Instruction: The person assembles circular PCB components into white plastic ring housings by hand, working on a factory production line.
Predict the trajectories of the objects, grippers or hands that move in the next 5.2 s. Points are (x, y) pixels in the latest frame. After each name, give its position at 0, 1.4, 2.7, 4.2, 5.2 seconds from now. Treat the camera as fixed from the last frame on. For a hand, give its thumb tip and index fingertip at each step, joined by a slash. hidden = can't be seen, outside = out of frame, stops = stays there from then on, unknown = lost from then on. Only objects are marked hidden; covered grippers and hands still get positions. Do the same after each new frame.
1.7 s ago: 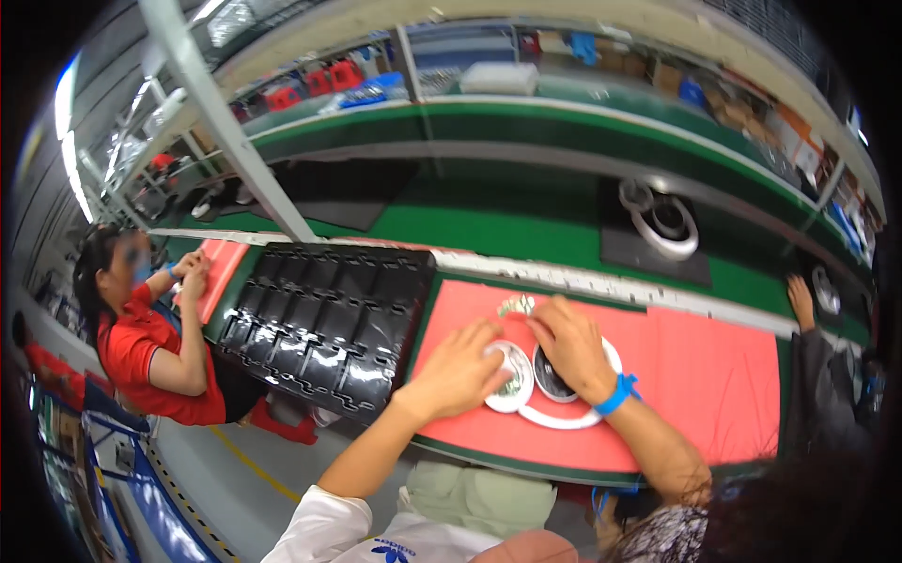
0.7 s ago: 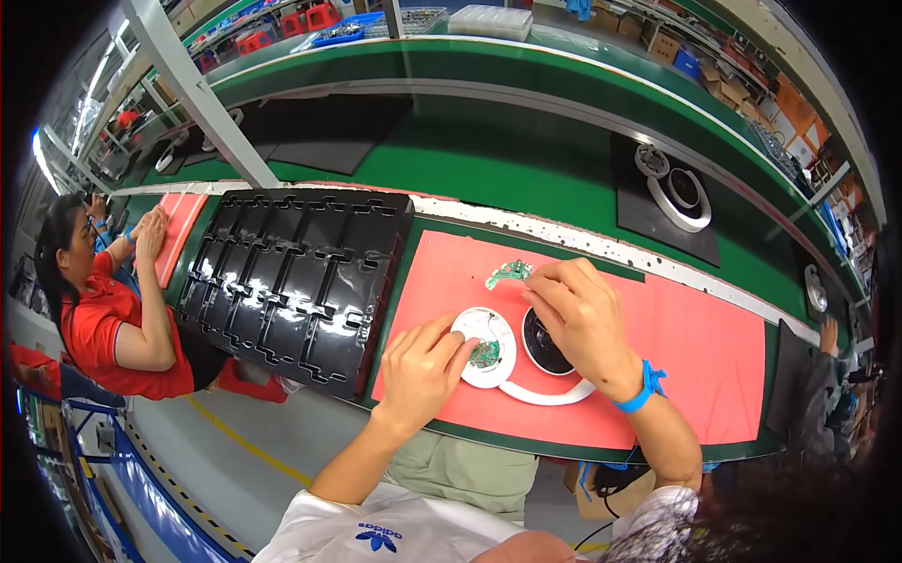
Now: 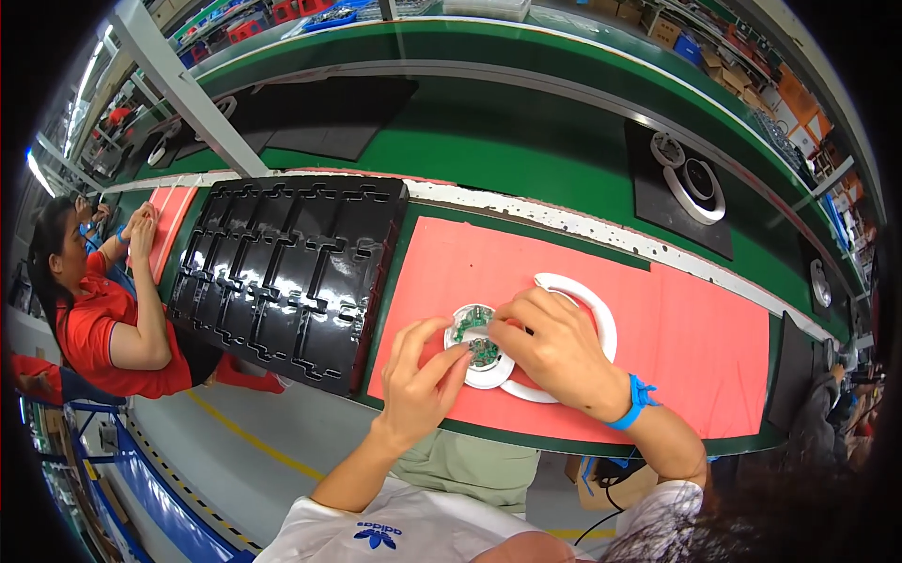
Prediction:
left hand: (465, 357)/(462, 345) (465, 360)/(465, 352) (472, 363)/(472, 353) (463, 334)/(462, 312) (474, 329)/(471, 315)
right hand: (508, 347)/(501, 335) (508, 352)/(493, 328) (497, 340)/(482, 323) (492, 330)/(499, 313) (496, 331)/(503, 315)

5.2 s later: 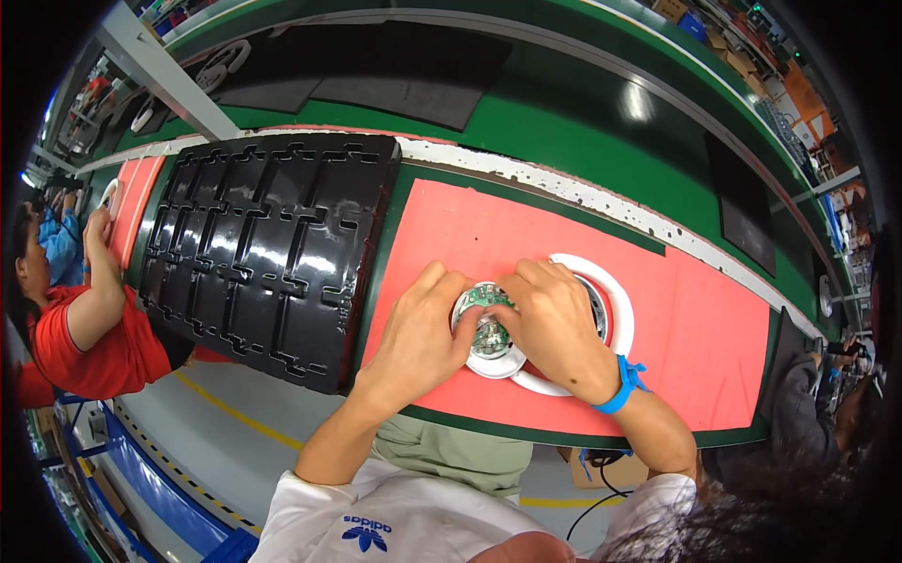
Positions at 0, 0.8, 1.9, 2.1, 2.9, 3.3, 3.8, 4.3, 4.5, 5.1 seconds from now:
white headphone housing: (538, 329) (544, 326) (565, 365) (560, 381) (550, 334) (551, 331) (550, 332) (557, 332) (548, 327) (538, 300)
curved green circuit board: (483, 297) (494, 294) hidden hidden (501, 303) (499, 299) (498, 301) (507, 302) (494, 296) (502, 287)
left hand: (473, 311)/(471, 295) (480, 306)/(481, 280) (474, 379)/(476, 363) (465, 389)/(467, 390) (480, 314)/(484, 288) (471, 353)/(473, 327) (463, 350)/(467, 320) (471, 360)/(471, 325) (465, 356)/(459, 321) (510, 295)/(511, 281)
right hand: (497, 313)/(506, 296) (503, 310)/(507, 286) (515, 382)/(522, 367) (520, 404)/(521, 397) (513, 319)/(529, 301) (515, 331)/(514, 307) (517, 333)/(507, 306) (521, 333)/(510, 309) (516, 329)/(504, 306) (549, 298)/(542, 278)

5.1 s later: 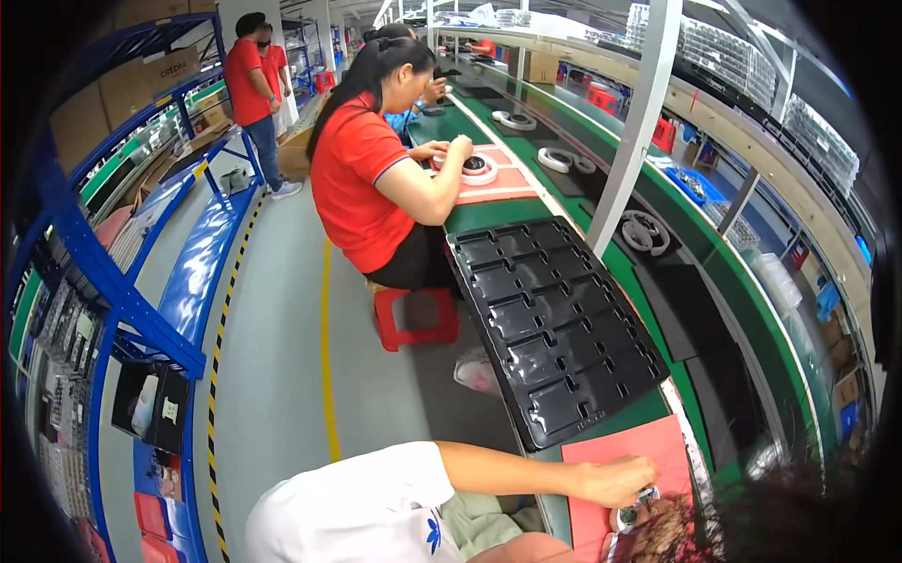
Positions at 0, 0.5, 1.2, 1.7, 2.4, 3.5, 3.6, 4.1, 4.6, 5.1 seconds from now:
white headphone housing: (637, 512) (610, 541) (594, 549) (598, 548) (596, 545) (599, 535) (601, 531) (606, 531) (620, 538) (750, 464)
pink work mat: (630, 486) (630, 486) (630, 486) (630, 486) (630, 486) (630, 486) (630, 486) (630, 486) (632, 509) (635, 516)
left hand: (629, 497)/(637, 491) (630, 491)/(646, 477) (622, 489)/(632, 482) (623, 489)/(634, 480) (624, 491)/(631, 480) (624, 488)/(630, 479) (621, 486)/(628, 476) (623, 489)/(629, 475) (605, 490)/(622, 474) (606, 498)/(619, 485)
right hand: (645, 515)/(648, 504) (634, 500)/(641, 499) (626, 505)/(633, 506) (634, 515)/(643, 506) (631, 511)/(647, 513) (621, 516)/(634, 510) (628, 512)/(644, 505) (634, 510)/(653, 503) outside (735, 482)/(738, 481)

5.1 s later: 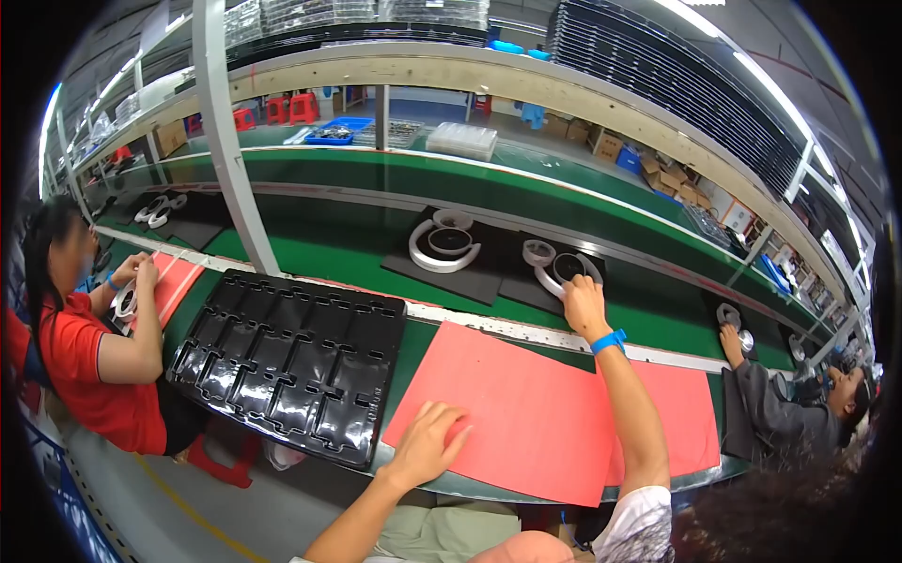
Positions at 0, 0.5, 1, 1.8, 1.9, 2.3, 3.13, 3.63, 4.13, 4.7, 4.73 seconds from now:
white headphone housing: (562, 270) (590, 279) stops
white headphone housing: (445, 241) (458, 241) (465, 297) (507, 401) stops
empty black plastic tray: (289, 360) (289, 360) (289, 360) (287, 362) (288, 359) (280, 299) outside (361, 14) (353, 38) stops
left hand: (466, 431)/(464, 413) (480, 449)/(476, 422) (481, 445)/(480, 420) (325, 459)/(318, 434) (321, 448)/(311, 423) (254, 382)/(274, 354) outside outside (429, 33)/(435, 27) stops
right hand: (561, 298)/(564, 294) (443, 278)/(448, 267) (520, 350)/(512, 339) (549, 436)/(547, 417) (554, 413)/(552, 401) (558, 367)/(554, 368) (541, 378)/(540, 376) (538, 379)/(535, 374) stops

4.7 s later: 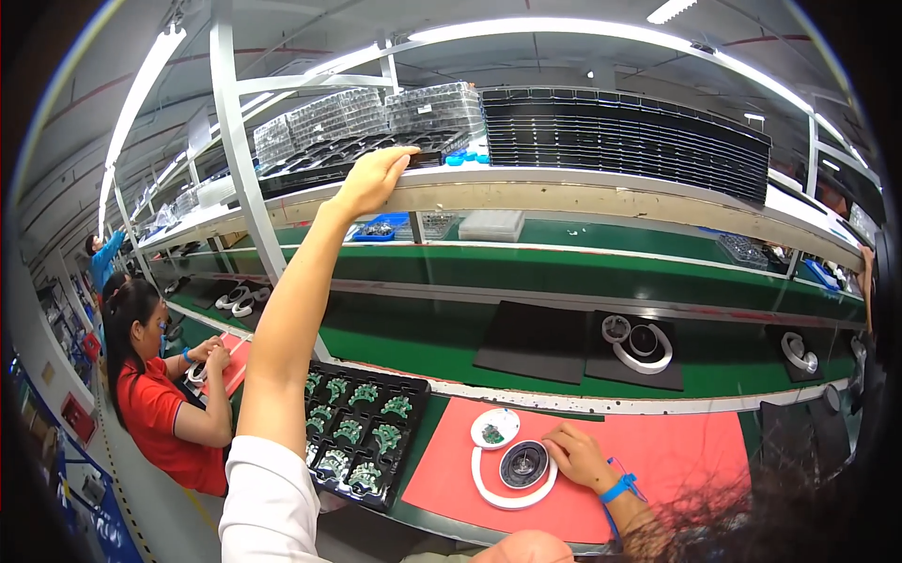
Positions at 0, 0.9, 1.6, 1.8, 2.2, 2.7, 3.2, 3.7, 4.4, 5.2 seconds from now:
white headphone housing: (513, 459) (513, 459) (521, 460) (538, 477) (544, 474) (531, 469) stops
curved green circuit board: hidden hidden (348, 425) (353, 434) (359, 432) (517, 439) (535, 426) (497, 446) stops
black foam mat: (533, 342) (515, 341) (490, 345) stops
left hand: (407, 160)/(415, 150) (491, 374)/(492, 354) (382, 433)/(381, 425) (366, 439)/(365, 432) (381, 441)/(368, 433) (508, 447)/(501, 447) (483, 457)/(483, 447) (489, 481)/(490, 473) (490, 483)/(487, 478) (490, 485)/(492, 471)
right hand: (546, 445)/(543, 442) (558, 438)/(559, 428) (563, 466)/(560, 436) (580, 462)/(569, 437) (579, 449)/(581, 437) (530, 466)/(535, 454) (550, 449)/(552, 443) (526, 467)/(517, 458) (524, 470)/(514, 459) (514, 468)/(502, 454)

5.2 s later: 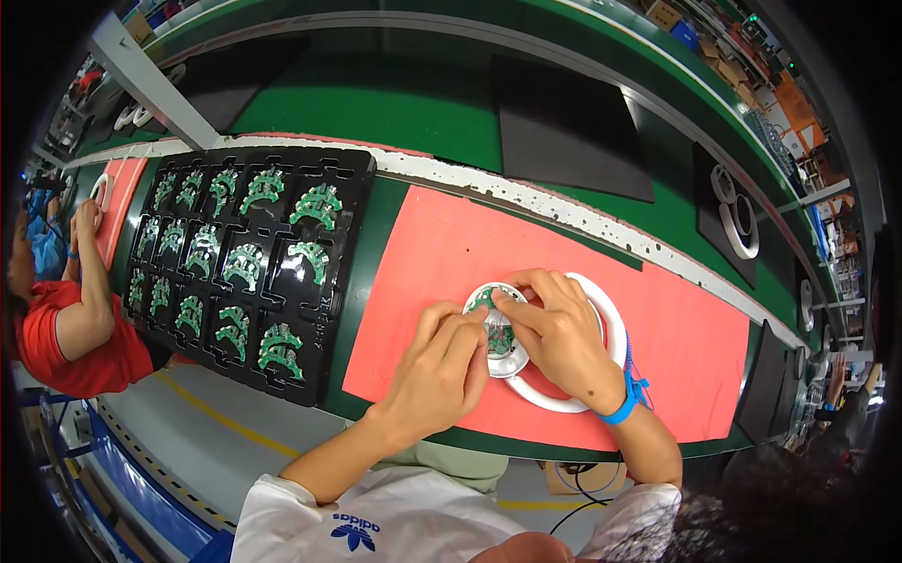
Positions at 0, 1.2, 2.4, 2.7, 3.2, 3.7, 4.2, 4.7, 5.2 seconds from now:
left hand: (476, 351)/(484, 334) (466, 310)/(472, 289) (476, 315)/(467, 296) (475, 316)/(471, 294) (468, 314)/(478, 288) (475, 333)/(481, 310) (470, 320)/(478, 295) stops
right hand: (512, 322)/(497, 298) (508, 315)/(526, 308) (513, 316)/(535, 311) (510, 315)/(531, 308) (540, 321)/(524, 298) (526, 329)/(509, 302) (515, 316)/(522, 272) (506, 316)/(511, 282) (507, 319)/(509, 297)

